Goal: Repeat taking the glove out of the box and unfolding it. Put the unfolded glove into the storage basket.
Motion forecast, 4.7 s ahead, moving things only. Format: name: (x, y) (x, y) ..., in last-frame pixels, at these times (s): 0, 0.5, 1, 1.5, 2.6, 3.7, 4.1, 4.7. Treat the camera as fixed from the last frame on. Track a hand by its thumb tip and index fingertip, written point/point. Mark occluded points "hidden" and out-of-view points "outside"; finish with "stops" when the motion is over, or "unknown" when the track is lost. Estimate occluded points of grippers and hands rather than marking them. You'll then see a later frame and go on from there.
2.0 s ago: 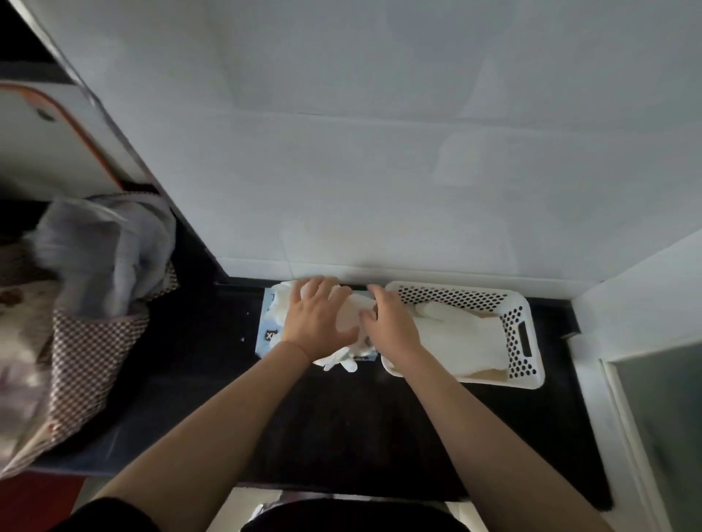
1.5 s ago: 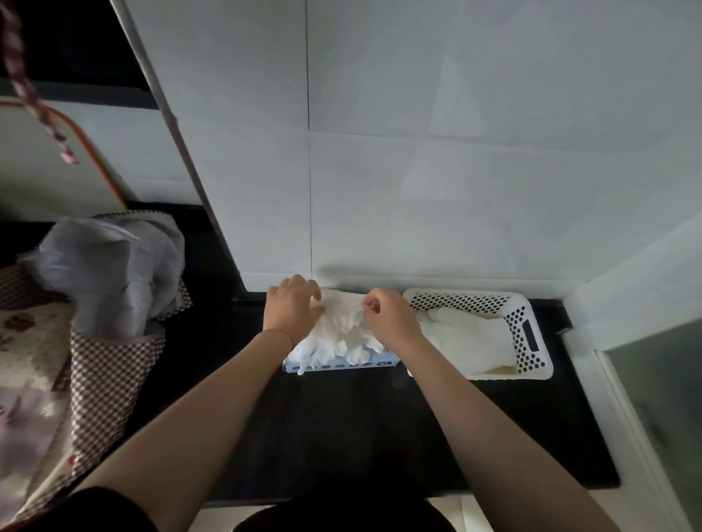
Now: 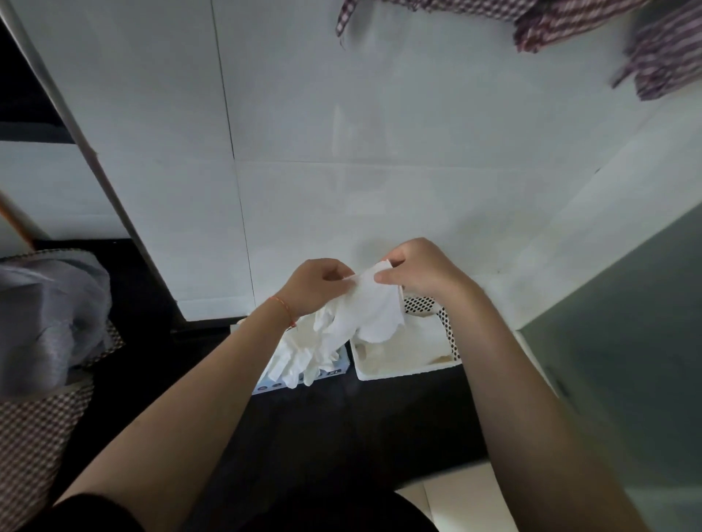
white disposable glove: (365, 307) (382, 293) (399, 332) (424, 324) (434, 326) (427, 343) stops
white disposable glove: hidden hidden hidden hidden hidden (270, 297) (313, 290) (395, 305)
left hand: (348, 285)/(353, 286) (351, 288)/(344, 304) (370, 315)/(366, 323) (374, 315)/(379, 313) (379, 338)/(386, 323) (265, 249)/(273, 265) (306, 255)/(308, 265) (352, 291)/(344, 303)
right hand: (378, 277)/(397, 281) (400, 260)/(401, 271) (418, 332)/(410, 328) (435, 336)/(424, 321) (440, 326)/(431, 316) (322, 285)/(322, 271) (350, 253)/(352, 261) (426, 255)/(422, 252)

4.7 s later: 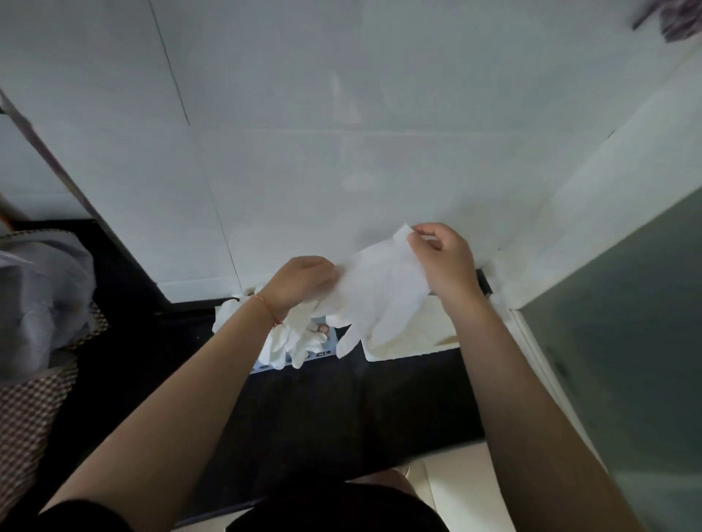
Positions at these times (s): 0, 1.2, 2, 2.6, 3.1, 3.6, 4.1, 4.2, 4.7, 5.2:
white disposable glove: (376, 287) (431, 311) (411, 322) stops
white disposable glove: hidden hidden hidden hidden hidden (281, 324) (265, 308) (265, 289) (272, 263) (273, 264)
left hand: (336, 272)/(328, 285) (390, 298)/(396, 292) (372, 303)/(372, 301) (262, 280)/(262, 290) (282, 284)/(271, 285) (281, 300)/(275, 305) (265, 266)/(264, 268) (254, 243)/(256, 244) (260, 220)/(263, 223) (256, 226)/(261, 229)
right hand: (414, 233)/(411, 229) (450, 314)/(433, 297) (408, 300)/(398, 293) (318, 301)/(313, 292) (319, 273)/(312, 259) (333, 304)/(323, 300) (325, 292)/(317, 283) (322, 280)/(320, 263) (262, 272)/(303, 208) (278, 263)/(297, 251)

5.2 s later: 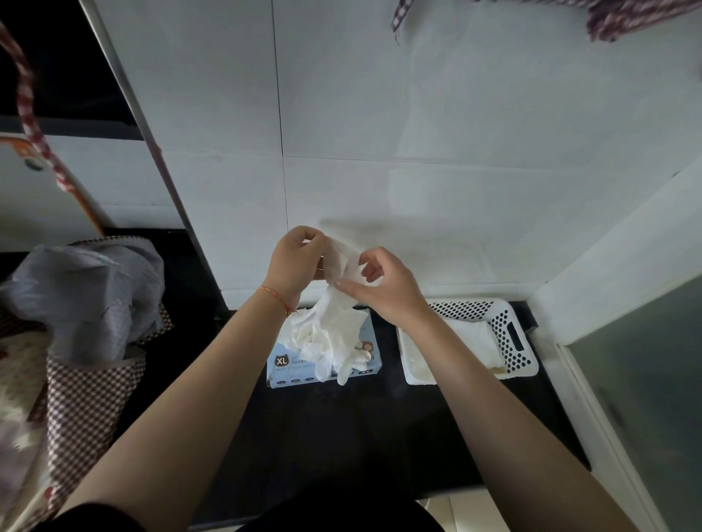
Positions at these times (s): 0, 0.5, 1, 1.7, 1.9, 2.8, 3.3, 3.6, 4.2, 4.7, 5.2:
white disposable glove: (340, 280) (382, 271) (440, 307) (489, 324) (492, 325) (506, 325) (462, 340) stops
white disposable glove: hidden hidden hidden hidden hidden hidden hidden (350, 326) (335, 295) (367, 305) (408, 281)
left hand: (322, 244)/(326, 247) (361, 261)/(368, 253) (402, 304)/(387, 309) (437, 324)/(426, 327) (446, 321)/(433, 313) (453, 336)/(445, 318) (344, 328)/(332, 325) (326, 302)/(321, 319) (330, 249)/(327, 268) (374, 277)/(364, 286) (375, 281)/(378, 291)
right hand: (340, 279)/(357, 269) (386, 237)/(386, 242) (439, 255)/(437, 259) (482, 335)/(470, 336) (488, 336)/(473, 334) (482, 333)/(474, 324) (372, 329)/(371, 328) (371, 319)/(370, 325) (335, 277)/(360, 230) (393, 250)/(384, 267) (413, 258)/(416, 254)

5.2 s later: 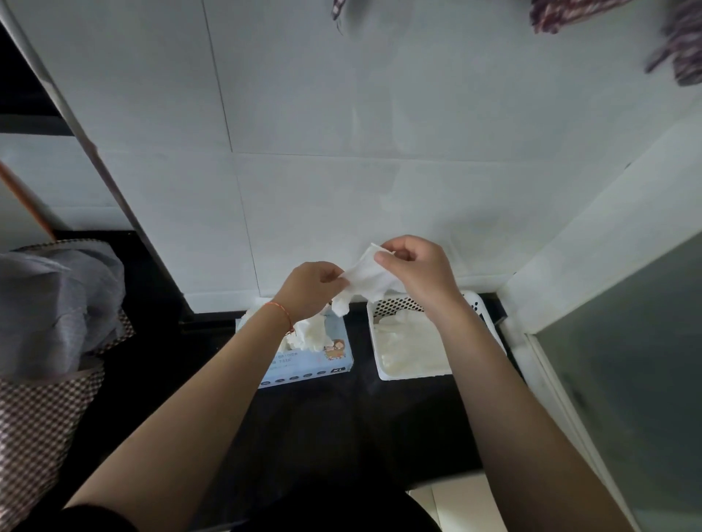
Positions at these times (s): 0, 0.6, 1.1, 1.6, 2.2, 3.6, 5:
white disposable glove: (365, 280) (406, 321) (438, 327) (456, 330) (439, 341) stops
white disposable glove: hidden hidden hidden hidden hidden (302, 284) (396, 327)
left hand: (342, 279)/(345, 289) (375, 308)/(365, 317) (404, 310)/(401, 313) (430, 342)/(414, 321) (376, 313)/(374, 315) (259, 256)/(270, 265) (371, 312)/(364, 320)
right hand: (377, 255)/(380, 251) (429, 299)/(429, 291) (459, 326)/(443, 324) (467, 332)/(456, 325) (410, 312)/(406, 307) (335, 273)/(348, 285) (431, 312)/(425, 290)

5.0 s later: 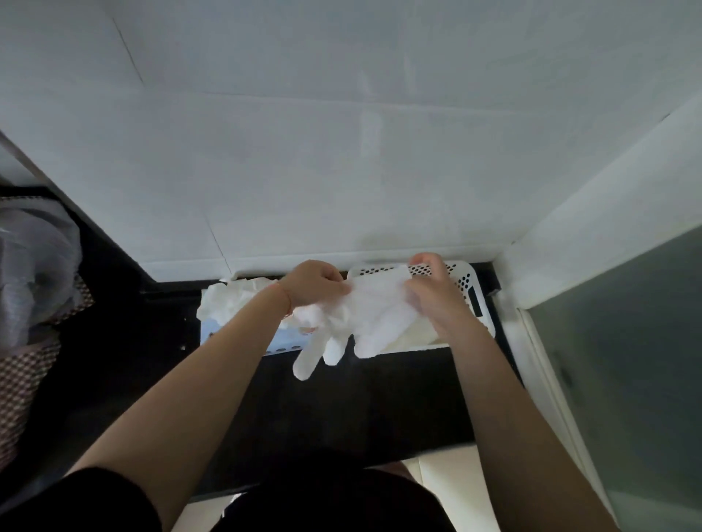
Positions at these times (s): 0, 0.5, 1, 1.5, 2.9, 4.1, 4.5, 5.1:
white disposable glove: (365, 310) (413, 311) (430, 311) (423, 312) (399, 326) (399, 326) (399, 326) hidden
white disposable glove: hidden hidden hidden hidden (215, 286) (309, 288) (379, 311) (429, 306)
left hand: (346, 287)/(338, 294) (398, 279)/(396, 282) (395, 304)/(401, 295) (372, 305)/(383, 292) (224, 263)/(229, 276) (285, 266)/(284, 282) (360, 280)/(356, 283) (401, 274)/(410, 274)
right hand: (412, 288)/(407, 264) (452, 304)/(430, 293) (456, 308)/(441, 296) (451, 306)/(445, 294) (271, 252)/(272, 256) (354, 241)/(348, 244) (422, 293)/(414, 275) (458, 300)/(441, 292)

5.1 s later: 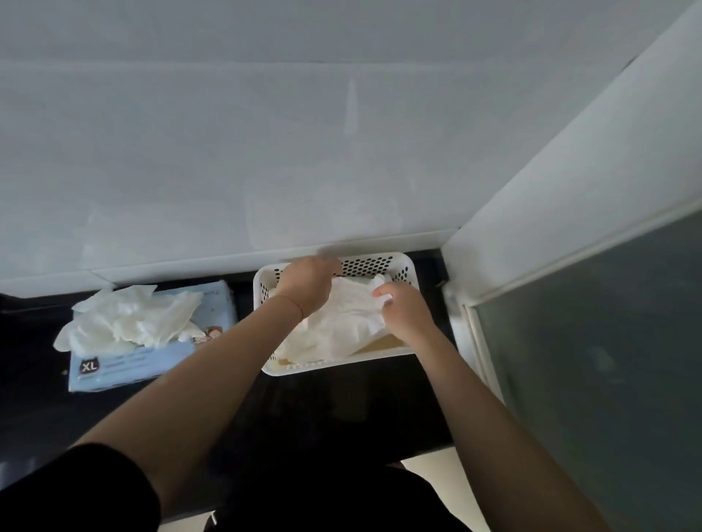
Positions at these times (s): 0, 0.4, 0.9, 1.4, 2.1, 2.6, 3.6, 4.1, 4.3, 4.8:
white disposable glove: (340, 318) (356, 318) (311, 343) (311, 343) (311, 343) (311, 343) (311, 343) (311, 343) (311, 343) hidden
white disposable glove: hidden hidden hidden hidden (58, 319) (39, 328) (144, 290) (285, 323) (297, 325) (333, 319)
left hand: (323, 272)/(337, 270) (351, 307)/(345, 295) (268, 297)/(274, 281) (139, 322)/(146, 314) (39, 261)/(58, 276) outside/(51, 264) (113, 304)/(130, 313) (256, 319)/(261, 314) (270, 311)/(269, 309) (293, 299)/(308, 283)
right hand: (391, 300)/(373, 290) (390, 302)/(382, 289) (317, 288)/(314, 278) (160, 331)/(164, 306) (74, 276)/(88, 267) (41, 255)/(63, 280) (142, 241)/(159, 244) (336, 285)/(325, 287) (346, 293)/(340, 298) (382, 293)/(376, 291)

